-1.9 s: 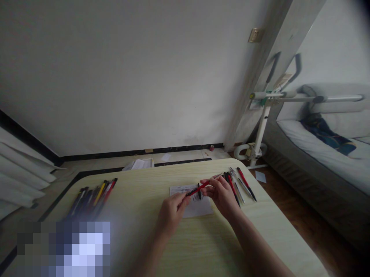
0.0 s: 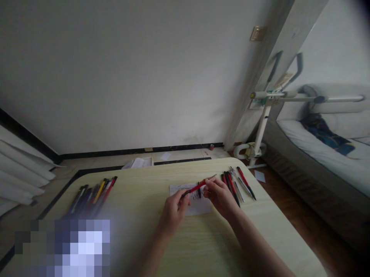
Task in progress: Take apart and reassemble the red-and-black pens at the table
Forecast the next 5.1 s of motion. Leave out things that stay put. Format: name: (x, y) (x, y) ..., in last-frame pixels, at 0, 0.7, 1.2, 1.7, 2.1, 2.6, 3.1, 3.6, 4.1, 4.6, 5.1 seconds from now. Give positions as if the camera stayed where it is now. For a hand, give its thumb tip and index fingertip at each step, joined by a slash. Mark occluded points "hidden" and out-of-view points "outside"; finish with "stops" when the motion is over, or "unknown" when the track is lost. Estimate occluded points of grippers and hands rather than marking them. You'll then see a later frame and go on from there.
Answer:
red-and-black pen barrel with refill: (195, 188) (195, 189) (192, 187) (191, 188) (190, 188) (193, 191) (188, 196) (189, 195) (172, 192) (169, 188) (172, 185)
left hand: (189, 197)/(191, 193) (190, 198)/(191, 194) (186, 194)/(184, 196) (185, 193)/(182, 196) (184, 193)/(182, 195) (190, 199)/(192, 195) (190, 200)/(195, 193) (191, 200)/(195, 197) (176, 194)/(177, 187) (173, 189)/(173, 182) (177, 189)/(176, 185)
right hand: (208, 181)/(209, 185) (213, 178)/(213, 179) (208, 181)/(210, 185) (208, 181)/(210, 186) (208, 181)/(209, 185) (208, 181)/(209, 184) (195, 192)/(196, 193) (204, 185)/(204, 186) (203, 185)/(204, 187) (205, 192)/(207, 195) (205, 188)/(205, 193)

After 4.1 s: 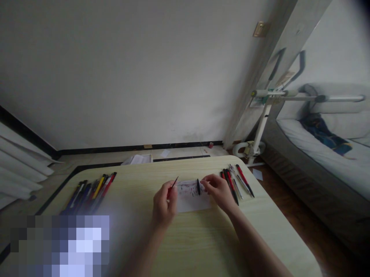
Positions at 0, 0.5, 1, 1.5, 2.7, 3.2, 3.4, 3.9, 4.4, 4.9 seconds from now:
red-and-black pen barrel with refill: (171, 189) (168, 184) (171, 182) (169, 180) (169, 170) (180, 174) stops
left hand: (175, 191)/(177, 184) (173, 186)/(172, 178) (176, 185)/(175, 182) (174, 185)/(173, 180) (166, 166)/(166, 163) (177, 170)/(182, 167) (177, 169)/(184, 168) (176, 169)/(179, 167) (175, 168)/(177, 167) (178, 171)/(180, 169)
right hand: (203, 182)/(203, 183) (204, 189)/(206, 192) (205, 185)/(205, 190) (211, 181)/(201, 181) (180, 185)/(179, 180) (185, 183)/(182, 179) (185, 183)/(182, 177) (185, 185)/(183, 176) (184, 188)/(183, 181) (185, 187)/(183, 183)

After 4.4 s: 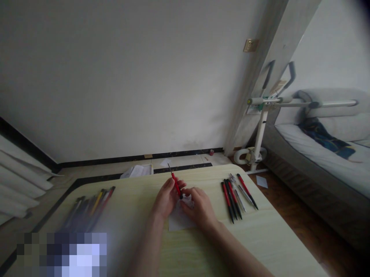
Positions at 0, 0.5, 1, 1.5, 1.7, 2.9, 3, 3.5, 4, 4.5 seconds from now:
left hand: (174, 181)/(176, 180) (177, 183)/(180, 182) (179, 186)/(180, 183) (181, 190)/(182, 187) (181, 191)/(183, 188) (179, 188)/(182, 185) stops
right hand: (184, 202)/(183, 195) (185, 200)/(183, 196) (184, 202)/(181, 197) (184, 204)/(182, 200) stops

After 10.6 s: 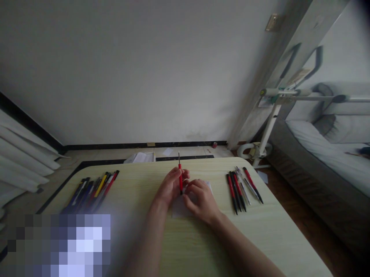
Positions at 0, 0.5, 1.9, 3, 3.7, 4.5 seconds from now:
red-and-black pen barrel with refill: (181, 178) (182, 182) (185, 183) (199, 173) stops
left hand: (181, 172)/(182, 173) (186, 174)/(188, 182) (187, 174)/(191, 182) (185, 174)/(189, 172) (187, 175)/(187, 173) (188, 176)/(186, 176)
right hand: (186, 196)/(185, 196) (201, 178)/(200, 177) (199, 180)/(198, 180) (208, 174)/(207, 177) stops

